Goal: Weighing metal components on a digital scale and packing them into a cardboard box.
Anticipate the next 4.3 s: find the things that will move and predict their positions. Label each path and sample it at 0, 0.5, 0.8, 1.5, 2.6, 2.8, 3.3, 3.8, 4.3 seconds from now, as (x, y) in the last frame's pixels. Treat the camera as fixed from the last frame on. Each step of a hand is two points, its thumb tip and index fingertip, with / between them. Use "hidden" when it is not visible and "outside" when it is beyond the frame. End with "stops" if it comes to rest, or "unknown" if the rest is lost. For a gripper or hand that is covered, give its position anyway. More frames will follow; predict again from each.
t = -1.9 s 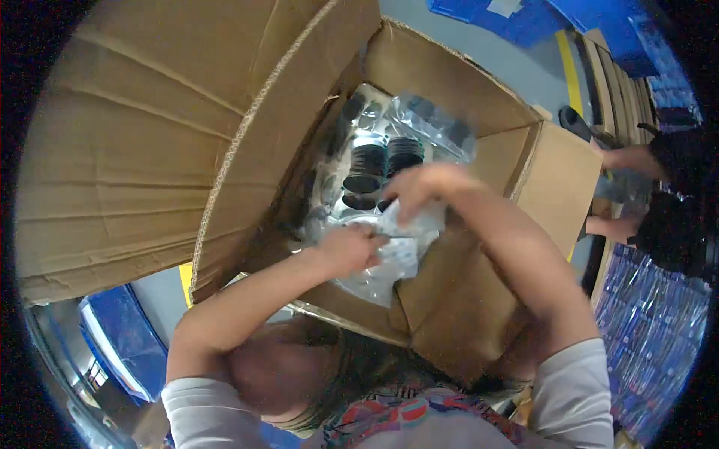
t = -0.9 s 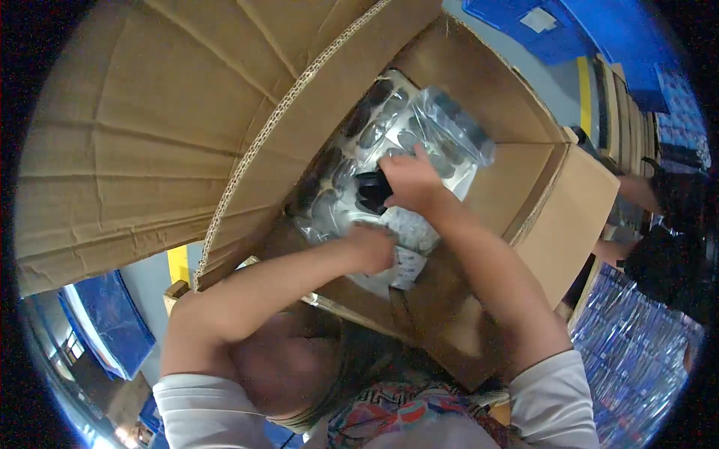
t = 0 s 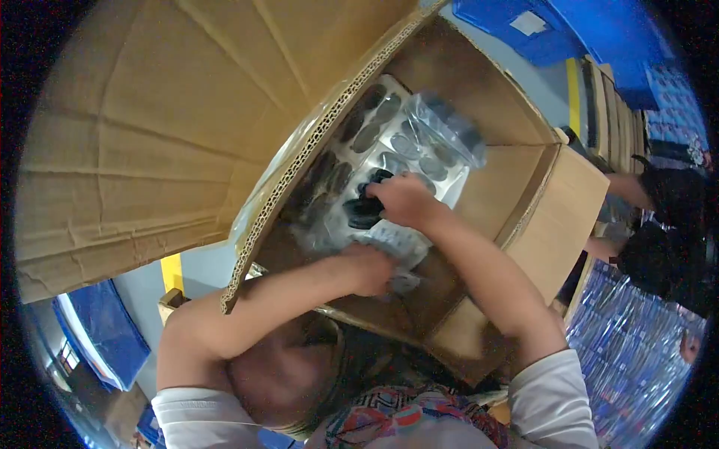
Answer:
stack of clear sheets with dark oval pieces: (371, 202) (376, 190) (375, 190) (367, 203) (361, 204) (356, 208) (388, 168) (612, 134) (593, 196)
clear plastic bag with white label: (388, 251) (387, 247) (384, 248) (380, 254) (376, 255) (376, 260) (384, 243) (381, 237) (348, 239)
left hand: (382, 289)/(385, 271) (378, 284)/(381, 261) (378, 284)/(382, 262) (376, 285)/(386, 262) (375, 283)/(382, 260) (372, 283)/(378, 259) (370, 274)/(377, 254) (365, 251)/(375, 221) (349, 251)/(348, 206)
right hand: (385, 207)/(374, 196) (387, 200)/(387, 158) (388, 210)/(400, 185) (371, 226)/(373, 210) (370, 214)/(380, 187) (368, 214)/(369, 201) (382, 173)/(384, 155) (607, 126)/(588, 101) (590, 188)/(585, 182)

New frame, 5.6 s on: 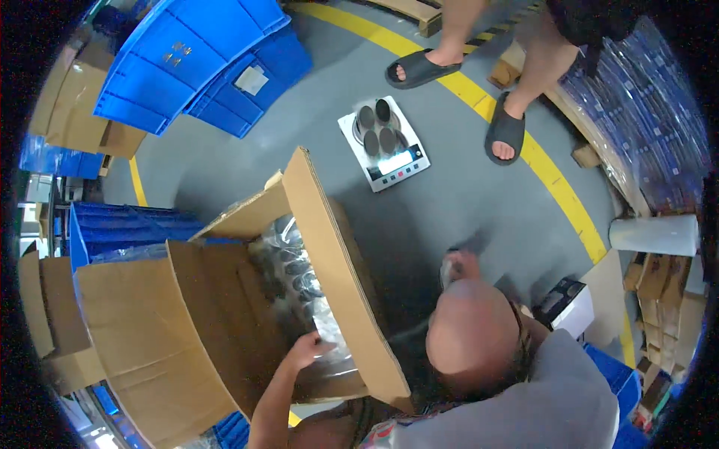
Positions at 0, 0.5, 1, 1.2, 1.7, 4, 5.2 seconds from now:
clear plastic bag with white label: (333, 346) (246, 324) (220, 340) (220, 334) (258, 331) hidden hidden
left hand: (335, 347)/(333, 341) (240, 330)/(235, 317) (197, 349)/(198, 338) (189, 344)/(187, 332) (228, 322)/(232, 304) outside (230, 373)/(219, 361)
right hand: (513, 308)/(513, 300) (449, 247)/(446, 236) (422, 228)/(408, 212) (368, 248)/(350, 229) (243, 332)/(237, 306) (292, 256)/(279, 242) (342, 311)/(337, 306)

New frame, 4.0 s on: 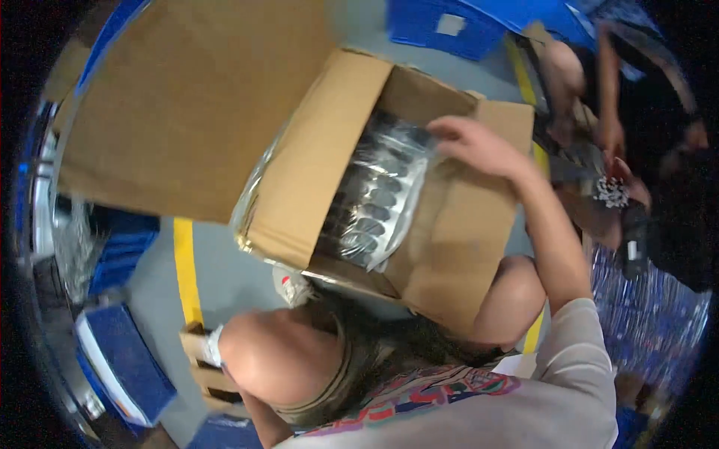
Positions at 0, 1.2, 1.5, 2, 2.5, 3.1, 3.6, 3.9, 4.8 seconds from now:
open cardboard box: (376, 191) (360, 173) (361, 173) (354, 178) (355, 167) (352, 169) (360, 177) stops
left hand: (231, 433)/(217, 426) (233, 191)/(235, 167) (253, 182)/(264, 156) (229, 170)/(234, 132) (258, 158)/(266, 117) (273, 162)/(286, 143) (325, 210)/(325, 189) (383, 168)/(386, 133) (409, 174)/(422, 148)
right hand: (443, 148)/(433, 130) (403, 224)/(397, 217) (385, 269)/(391, 255) (375, 304)/(383, 289) (359, 313)/(353, 295) (362, 311)/(356, 292) (390, 311)/(385, 307) (390, 312)/(389, 307) (382, 301)/(381, 296)

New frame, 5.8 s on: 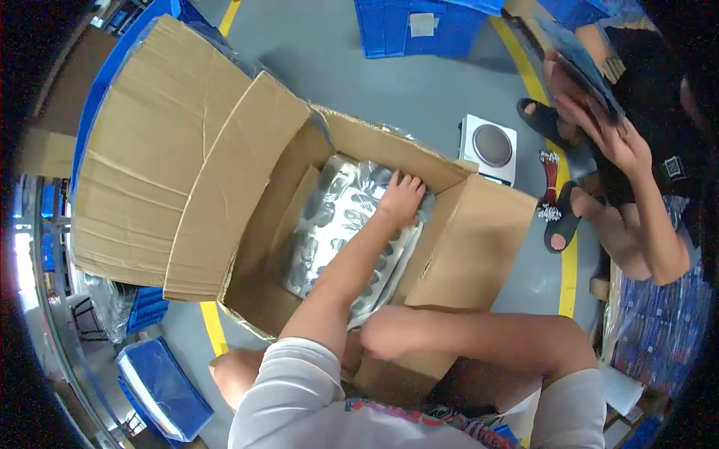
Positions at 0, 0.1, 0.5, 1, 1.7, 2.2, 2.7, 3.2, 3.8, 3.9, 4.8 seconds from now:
plastic-wrapped pack of dark oval pieces: (395, 191) (399, 189) (406, 197) (422, 184) (292, 382) (332, 350) (325, 329) (330, 329) (321, 316) (326, 298) (286, 320)
open cardboard box: (343, 241) (342, 237) (341, 234) (346, 228) (356, 252) stops
left hand: (413, 220)/(421, 184) (416, 222)/(422, 185) (408, 216)/(419, 181) (382, 201)/(372, 161) (190, 249)/(236, 220) (249, 240)/(299, 225) (252, 230)/(301, 219) (245, 229)/(295, 216) (231, 235)/(285, 210) (239, 234)/(296, 208) (197, 227)/(250, 196)
right hand: (375, 352)/(380, 344) (375, 351)/(381, 341) (363, 341)/(362, 334) (348, 331)/(348, 322) (296, 323)/(293, 232) (288, 286)/(326, 231) (285, 273)/(325, 226) (280, 271)/(317, 226) (275, 247)/(306, 208) (289, 220)/(307, 194) (272, 258)/(285, 205)

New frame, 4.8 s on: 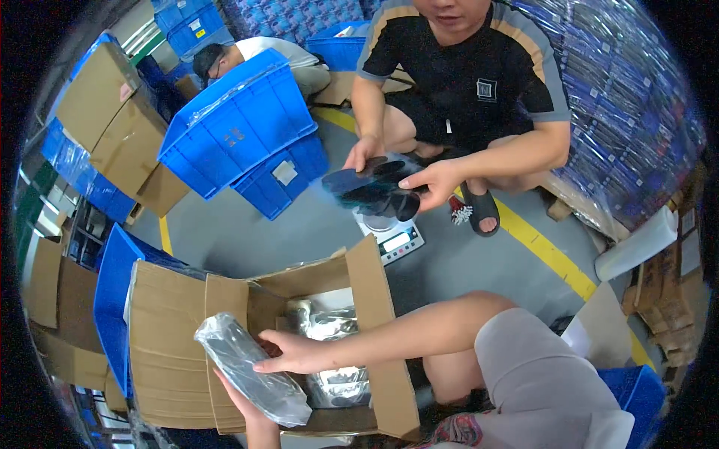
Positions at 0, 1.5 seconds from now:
right hand: (257, 366)/(256, 341) (347, 387)/(348, 383)

